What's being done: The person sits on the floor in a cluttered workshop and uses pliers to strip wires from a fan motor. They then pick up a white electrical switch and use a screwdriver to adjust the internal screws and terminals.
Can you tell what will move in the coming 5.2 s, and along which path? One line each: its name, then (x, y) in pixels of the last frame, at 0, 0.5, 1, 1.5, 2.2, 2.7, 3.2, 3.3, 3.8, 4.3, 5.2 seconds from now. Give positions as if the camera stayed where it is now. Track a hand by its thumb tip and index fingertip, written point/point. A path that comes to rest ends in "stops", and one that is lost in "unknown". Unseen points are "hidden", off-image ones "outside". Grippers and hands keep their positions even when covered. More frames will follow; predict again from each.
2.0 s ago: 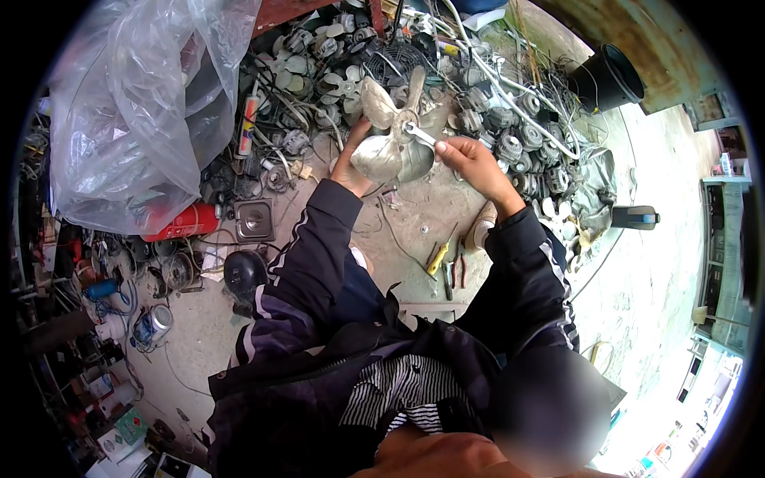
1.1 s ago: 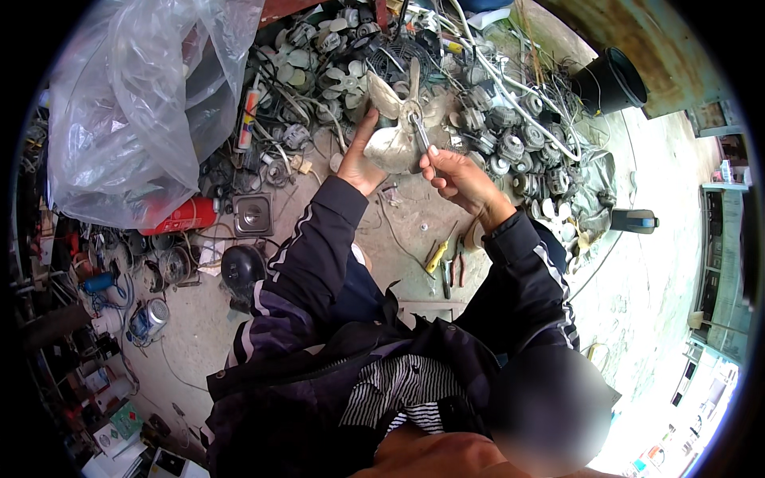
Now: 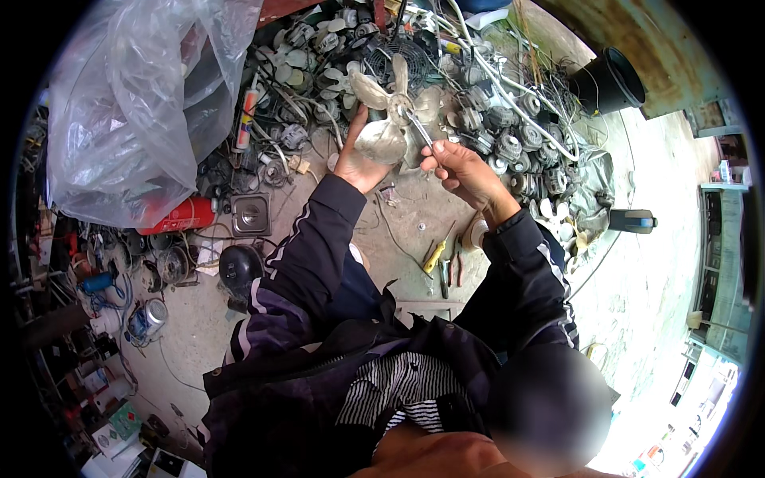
metal five-blade fan: (400, 109) (403, 110) (412, 129) (399, 118) (402, 116) (406, 129) (402, 122) (396, 117) (401, 116) (403, 116) (407, 129)
small silver wrench: (424, 135) (420, 138) (442, 135) (430, 134) (419, 143) (434, 141) (447, 133) (436, 137) (423, 141) (421, 142) (441, 137)
left hand: (361, 106)/(393, 103) (363, 112)/(390, 107) (378, 120)/(396, 110) (364, 111)/(385, 106) (364, 111)/(390, 111) (372, 118)/(391, 113) (367, 112)/(389, 111) (361, 110)/(386, 112) (363, 109)/(389, 112) (365, 109)/(392, 109) (376, 118)/(391, 112)
right hand: (439, 144)/(425, 153) (430, 149)/(416, 157) (453, 138)/(449, 146) (444, 142)/(434, 153) (427, 154)/(415, 163) (442, 149)/(439, 158) (454, 141)/(449, 148) (447, 144)/(439, 155) (433, 150)/(424, 157) (430, 150)/(417, 157) (450, 142)/(449, 143)

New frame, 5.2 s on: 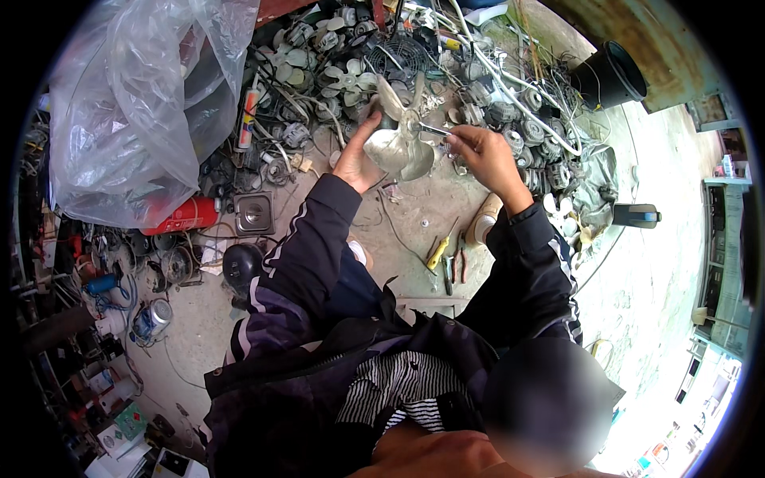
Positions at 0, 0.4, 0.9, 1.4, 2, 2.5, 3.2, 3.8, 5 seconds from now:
metal five-blade fan: (409, 124) (403, 112) (408, 117) (411, 122) (427, 130) (427, 131) (433, 133) (434, 130) (428, 129)
small silver wrench: (442, 133) (426, 136) (424, 142) (459, 122) (451, 127) (454, 121) (465, 130) (465, 126) (459, 126)
left hand: (377, 114)/(392, 108) (366, 107)/(390, 110) (373, 111)/(395, 108) (375, 114)/(400, 114) (393, 121)/(418, 125) (397, 122)/(422, 125) (398, 123)/(426, 124) (403, 123)/(425, 122) (394, 121)/(422, 126)
right hand: (452, 137)/(451, 139) (436, 144)/(426, 151) (430, 146)/(420, 156) (457, 134)/(448, 132) (436, 134)/(448, 128) (434, 133)/(449, 133) (440, 130)/(449, 138) (442, 131)/(449, 133) (437, 135)/(442, 126)

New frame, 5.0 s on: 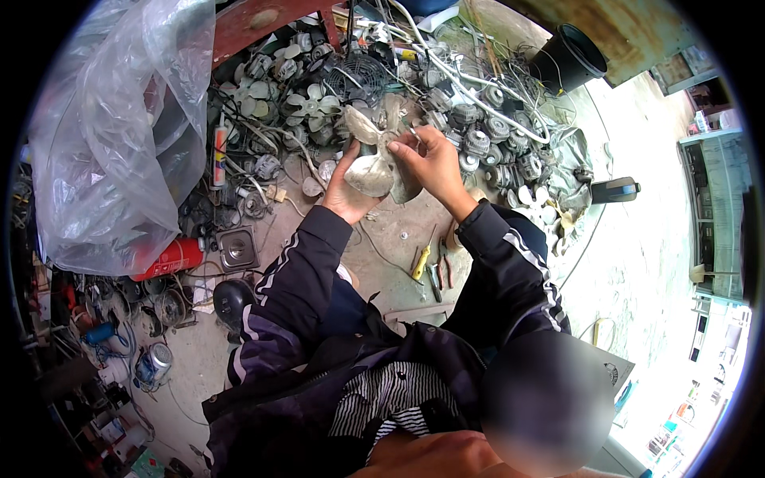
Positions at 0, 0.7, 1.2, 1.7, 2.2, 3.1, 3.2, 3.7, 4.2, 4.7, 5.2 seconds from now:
right hand: (396, 149)/(400, 139) (393, 150)/(400, 141) (390, 152)/(398, 141) (392, 150)/(402, 141) (392, 150)/(398, 141) (395, 149)/(398, 139) (396, 149)/(399, 139) (392, 150)/(397, 139) (390, 150)/(399, 141) (393, 149)/(399, 139) (410, 133)/(403, 130)

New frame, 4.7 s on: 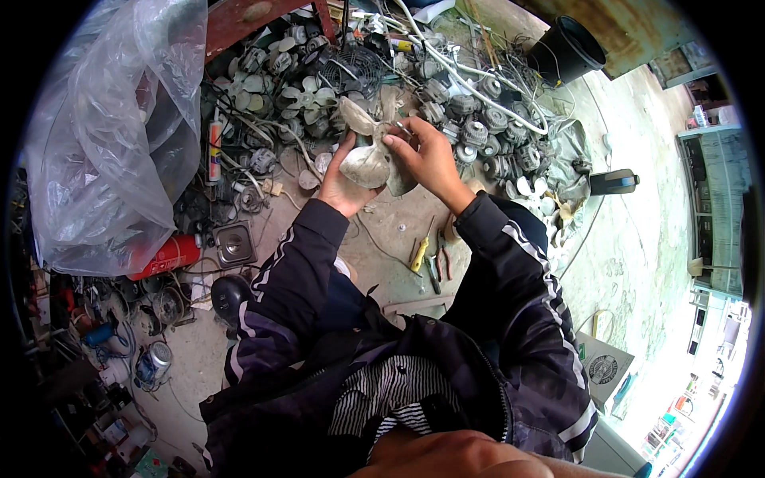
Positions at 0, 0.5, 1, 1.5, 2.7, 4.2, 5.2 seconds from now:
metal five-blade fan: (382, 136) (381, 134) (355, 120) (422, 87) hidden hidden hidden
small silver wrench: (404, 129) (423, 122) (425, 129) (490, 107) (563, 186) hidden (355, 160)
gray ribbed fan motor: hidden hidden hidden (346, 131) (354, 133) (319, 112) (337, 123)
left hand: (349, 134)/(379, 134) (345, 133)/(377, 133) (320, 124)/(360, 120) (319, 125)/(352, 133) (322, 128)/(365, 135) (280, 119)/(334, 104) (297, 117)/(363, 114)
right hand: (390, 141)/(396, 131) (407, 124)/(400, 121) (404, 135)/(407, 143) (468, 113)/(468, 118) (548, 183)/(541, 179) outside (366, 173)/(379, 177)

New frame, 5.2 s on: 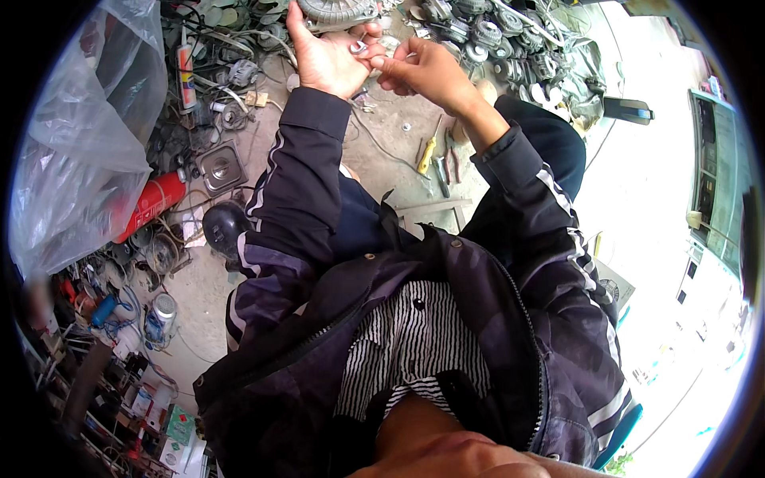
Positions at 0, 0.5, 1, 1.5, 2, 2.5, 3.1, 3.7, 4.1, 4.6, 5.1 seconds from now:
small silver wrench: (362, 49) (389, 85) (389, 81) (376, 73) (367, 81) (367, 85) (364, 83) (361, 82) hidden hidden hidden
gray ribbed fan motor: (338, 8) (336, 6) (352, 13) (373, 17) (351, 4) (345, 6) (373, 12) (361, 9) (386, 21) (402, 30) (403, 34)
red-handled pliers: (451, 155) (447, 150) (443, 146) (439, 142) (459, 33) (490, 3) outside (480, 16) (470, 22) (466, 22) (475, 18)
left hand: (287, 5)/outside (284, 15)/(364, 6) (303, 11)/(377, 8) (356, 10)/(367, 11) (330, 7)/(354, 7) (324, 11)/(348, 12) (374, 28)/(351, 2) (311, 10)/(347, 10) (364, 19)/(371, 16) (396, 32)/(384, 19) (407, 50)/(379, 15)
right hand: (378, 62)/(392, 68) (441, 136)/(443, 134) (441, 157)/(451, 160) (431, 157)/(436, 159) (439, 49)/(431, 48) (441, 43)/(443, 26) (478, 18)/(464, 8) (450, 50)/(435, 48) (450, 56)/(440, 48) (450, 52)/(447, 24) (451, 38)/(452, 23)

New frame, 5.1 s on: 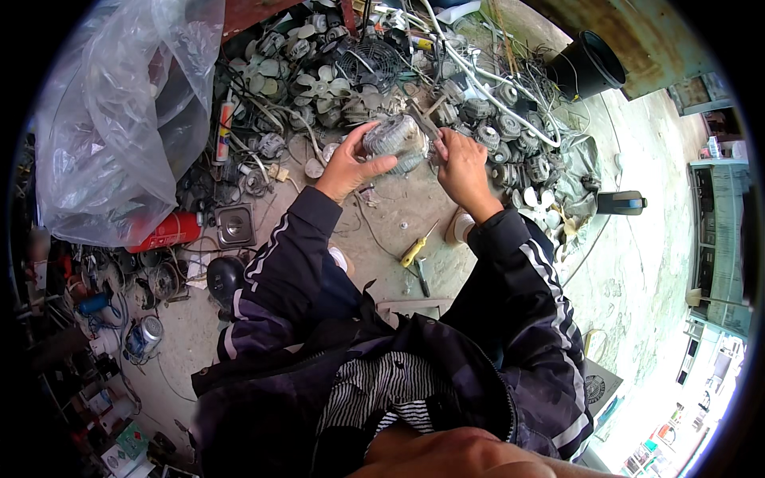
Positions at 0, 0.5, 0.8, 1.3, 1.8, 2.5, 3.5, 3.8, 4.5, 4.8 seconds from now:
gray ribbed fan motor: (396, 143) (388, 145) (381, 156) (375, 172) (368, 161) (353, 134) (374, 157) (381, 163) (463, 132) hidden
red-handled pliers: (434, 137) (426, 145) (416, 179) (408, 193) (410, 200) (399, 200) (401, 220) (396, 224) (448, 169) (460, 120)
left hand: (394, 159)/(381, 123) (382, 148)/(377, 128) (376, 148)/(375, 149) (373, 161)/(375, 169) (357, 146)/(367, 150) (323, 117)/(348, 128) (367, 148)/(369, 147) (374, 159)/(365, 143) (319, 108)/(320, 109) (296, 104)/(297, 100)
right hand: (439, 147)/(442, 133) (424, 162)/(430, 156) (407, 186)/(412, 187) (398, 200)/(399, 211) (400, 201)/(395, 209) (397, 219)/(390, 207) (410, 232)/(405, 240) (400, 227)/(394, 241) (449, 155)/(446, 163) (469, 110)/(463, 113)

